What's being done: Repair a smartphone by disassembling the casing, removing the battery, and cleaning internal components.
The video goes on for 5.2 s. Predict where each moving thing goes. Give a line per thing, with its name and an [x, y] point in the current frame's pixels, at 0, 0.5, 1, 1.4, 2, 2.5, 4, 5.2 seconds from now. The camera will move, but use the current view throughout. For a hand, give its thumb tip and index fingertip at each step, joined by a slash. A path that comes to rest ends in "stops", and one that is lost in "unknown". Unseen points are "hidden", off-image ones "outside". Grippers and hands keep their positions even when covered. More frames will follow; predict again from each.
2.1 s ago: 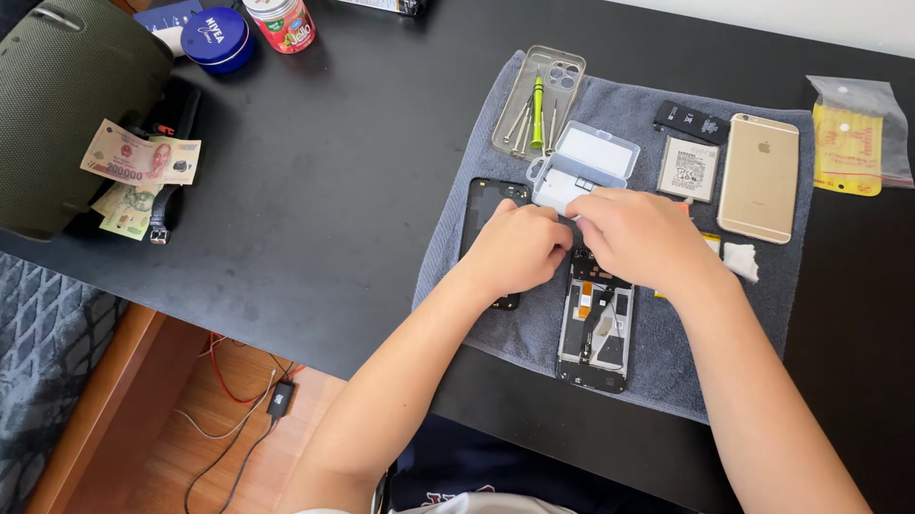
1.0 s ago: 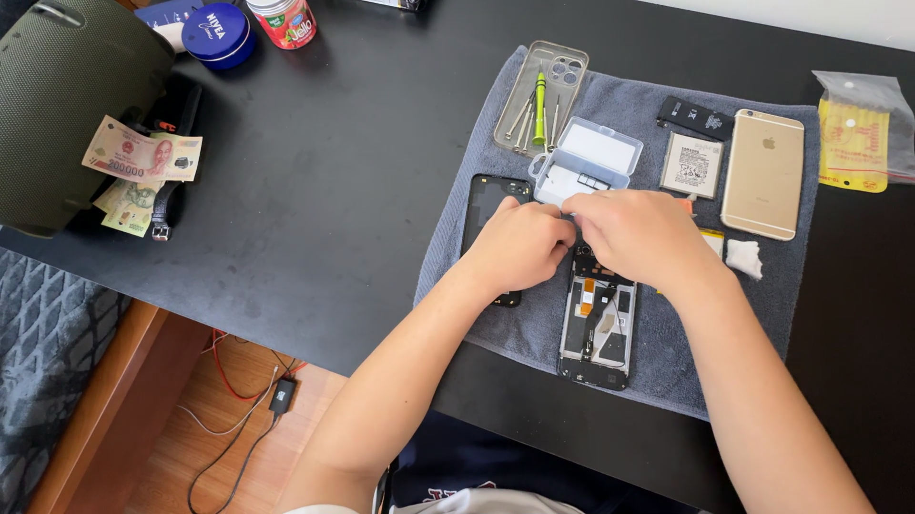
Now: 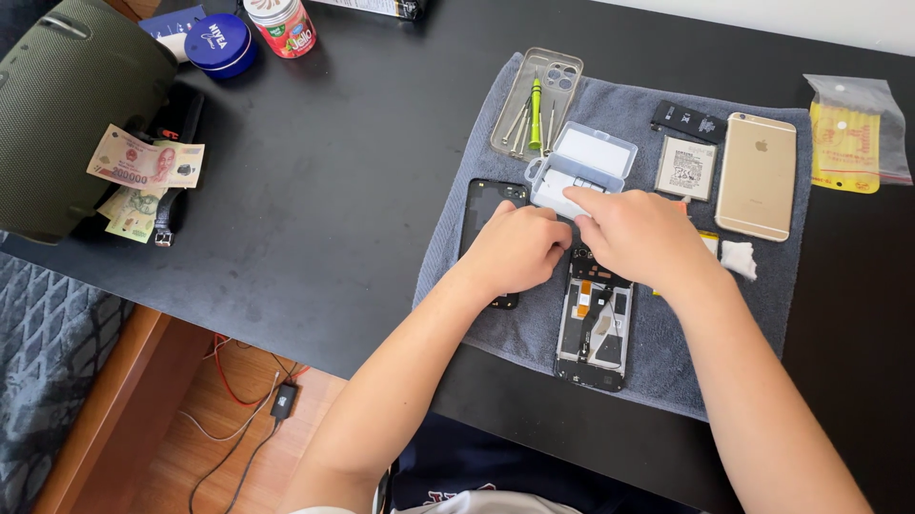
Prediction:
thin silver precision screwdriver: hidden hidden [831, 196] [909, 196] outside outside outside outside
left hand: [556, 247]/[557, 255] [544, 223]/[551, 220] [518, 167]/[532, 178] [505, 170]/[519, 187] [525, 164]/[536, 188] [550, 178]/[548, 187] [534, 170]/[538, 180] [530, 172]/[533, 186]
right hand: [587, 221]/[570, 196] [607, 219]/[617, 230] [793, 193]/[763, 168] outside outside outside stops

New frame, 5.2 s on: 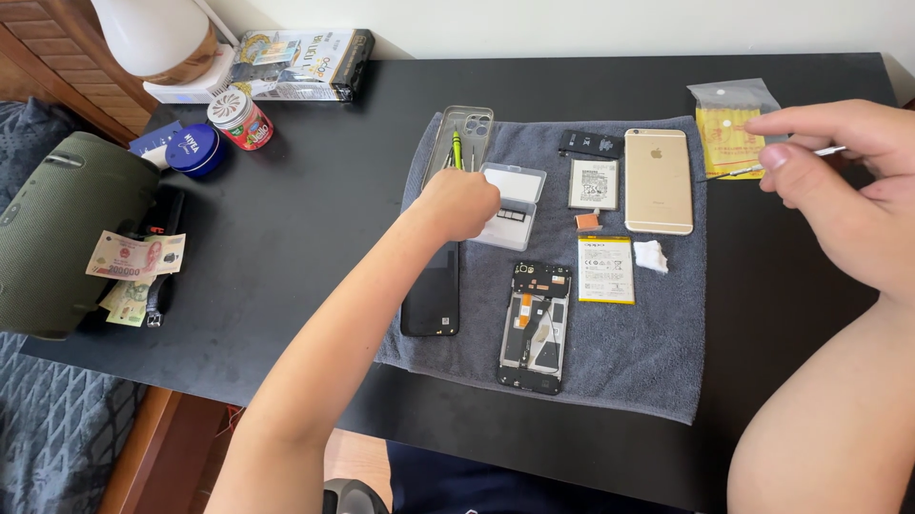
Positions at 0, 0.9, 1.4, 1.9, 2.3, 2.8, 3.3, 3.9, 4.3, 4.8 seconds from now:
thin silver precision screwdriver: [769, 166] [772, 166] [764, 167] [721, 177] [661, 224] [604, 238] [629, 234] [579, 259] [577, 266] [579, 271]
left hand: [462, 209]/[467, 220] [476, 211]/[481, 217] [476, 214]/[475, 213] [522, 274]/[530, 274] [525, 282]/[538, 283] [542, 299]/[548, 304] [541, 304]/[539, 305] [544, 287]/[537, 279] stops
right hand: [774, 148]/[753, 126] [776, 148]/[756, 129] [769, 150]/[752, 129] [729, 154]/[713, 136] [661, 216]/[643, 197] [606, 229]/[583, 207] [640, 224]/[615, 201] [581, 255]/[557, 236] [578, 262]/[555, 250] [580, 268]/[557, 256]

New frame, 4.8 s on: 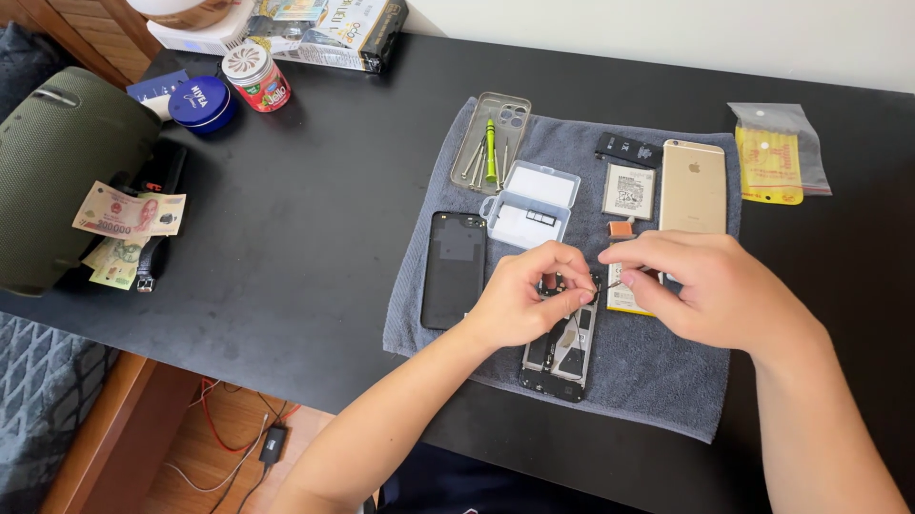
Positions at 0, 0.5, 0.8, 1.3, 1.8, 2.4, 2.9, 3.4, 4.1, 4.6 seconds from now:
thin silver precision screwdriver: [629, 280] [629, 276] [629, 278] [629, 278] [624, 274] [841, 224] outside outside [855, 227] [661, 256]
left hand: [588, 292]/[584, 281] [590, 292]/[584, 279] [588, 291]/[584, 276] [589, 294]/[587, 281] [586, 290]/[581, 285] [620, 259]/[618, 257] [654, 253]/[648, 251] [668, 250]/[678, 256] [579, 248]/[584, 253] [575, 263]/[578, 257]
right hand: [630, 277]/[607, 262] [630, 275]/[610, 262] [631, 277]/[610, 262] [630, 276]/[611, 263] [625, 274]/[610, 264] [844, 212]/[830, 198] outside/[907, 195] outside/[913, 193] [859, 210]/[841, 204] [670, 253]/[653, 249]

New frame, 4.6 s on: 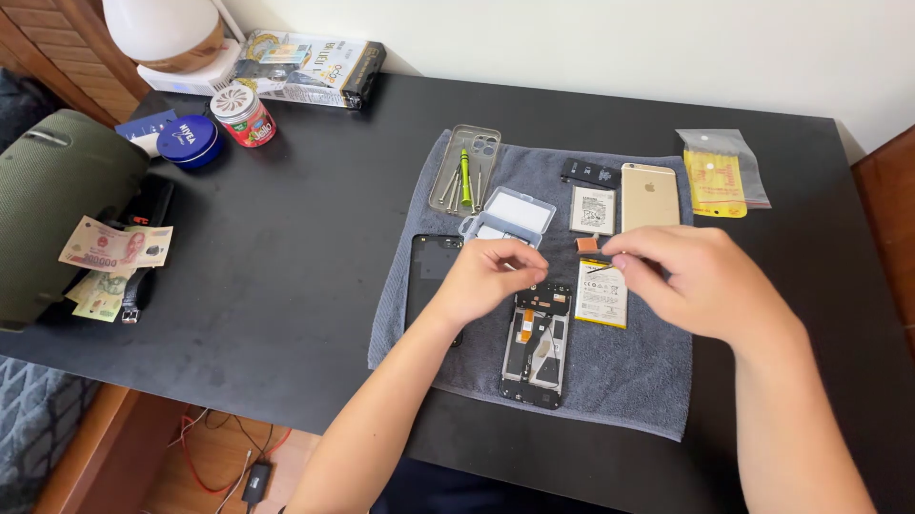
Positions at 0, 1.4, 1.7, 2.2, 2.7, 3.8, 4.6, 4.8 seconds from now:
thin silver precision screwdriver: [618, 264] [583, 298] [578, 301] hidden hidden hidden hidden hidden
left hand: [544, 275]/[546, 269] [563, 310]/[572, 306] [568, 317]/[568, 296] [562, 313]/[566, 288] [522, 280]/[536, 265] [520, 309]/[521, 278] stops
right hand: [625, 261]/[610, 258] [591, 288]/[588, 308] [582, 291]/[591, 303] [582, 293]/[589, 303] [574, 294]/[581, 303] [568, 303]/[571, 307] [567, 294]/[563, 303] [567, 295]/[564, 304]

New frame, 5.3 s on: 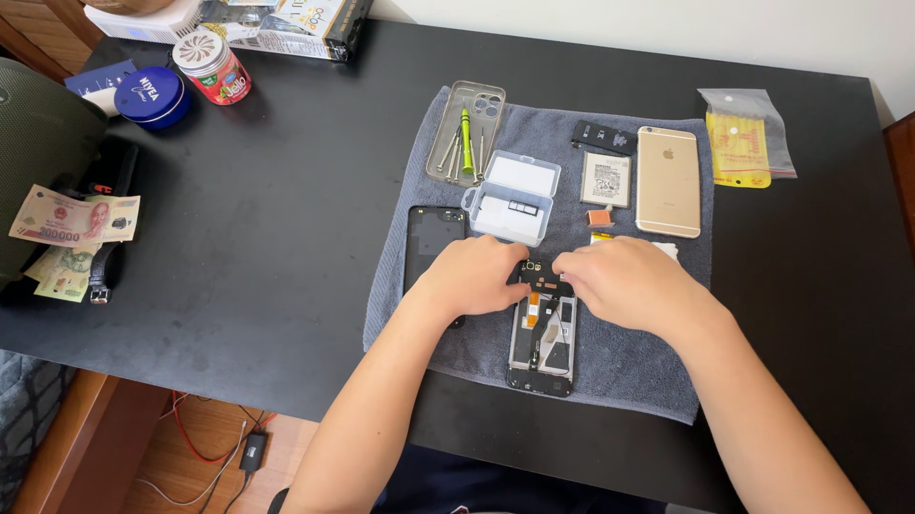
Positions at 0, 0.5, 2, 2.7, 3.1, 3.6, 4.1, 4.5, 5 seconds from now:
thin silver precision screwdriver: hidden hidden hidden [600, 274] [640, 261] [655, 262] stops
left hand: [522, 287]/[518, 260] [523, 288]/[519, 261] [523, 289]/[519, 262] [515, 255]/[509, 253] [481, 201]/[490, 208] [485, 202]/[486, 210] [473, 211]/[479, 221] [478, 194]/[492, 209] [482, 201]/[492, 219]
right hand: [576, 279]/[568, 286] [569, 277]/[567, 279] [570, 280]/[568, 281] [604, 262]/[576, 254] [650, 255]/[610, 238] [664, 251]/[612, 230] stops

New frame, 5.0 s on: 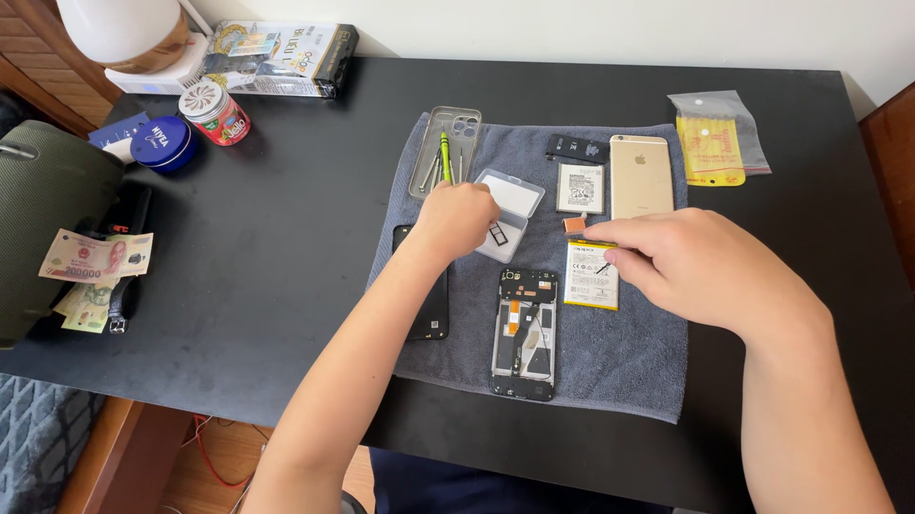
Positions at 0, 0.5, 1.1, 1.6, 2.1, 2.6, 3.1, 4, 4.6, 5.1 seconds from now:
thin silver precision screwdriver: [612, 263] [611, 262] [610, 264] [612, 263] [592, 263] [573, 257] [567, 265] [570, 257] [570, 261] [560, 263]
left hand: [465, 217]/[477, 233] [473, 215]/[483, 234] [498, 224]/[500, 231] [494, 219]/[488, 215] [514, 264]/[509, 271] [518, 267]/[529, 264] [521, 275]/[532, 275] [522, 263]/[528, 261] [522, 268]/[529, 252] [525, 276]/[531, 257]
right hand: [617, 253]/[574, 235] [618, 253]/[576, 236] [621, 254]/[574, 236] [621, 256]/[578, 236] [601, 257]/[572, 244] [579, 256]/[555, 240] [570, 266]/[546, 246] [575, 256]/[551, 238] [576, 259]/[554, 237] [566, 261]/[546, 241]

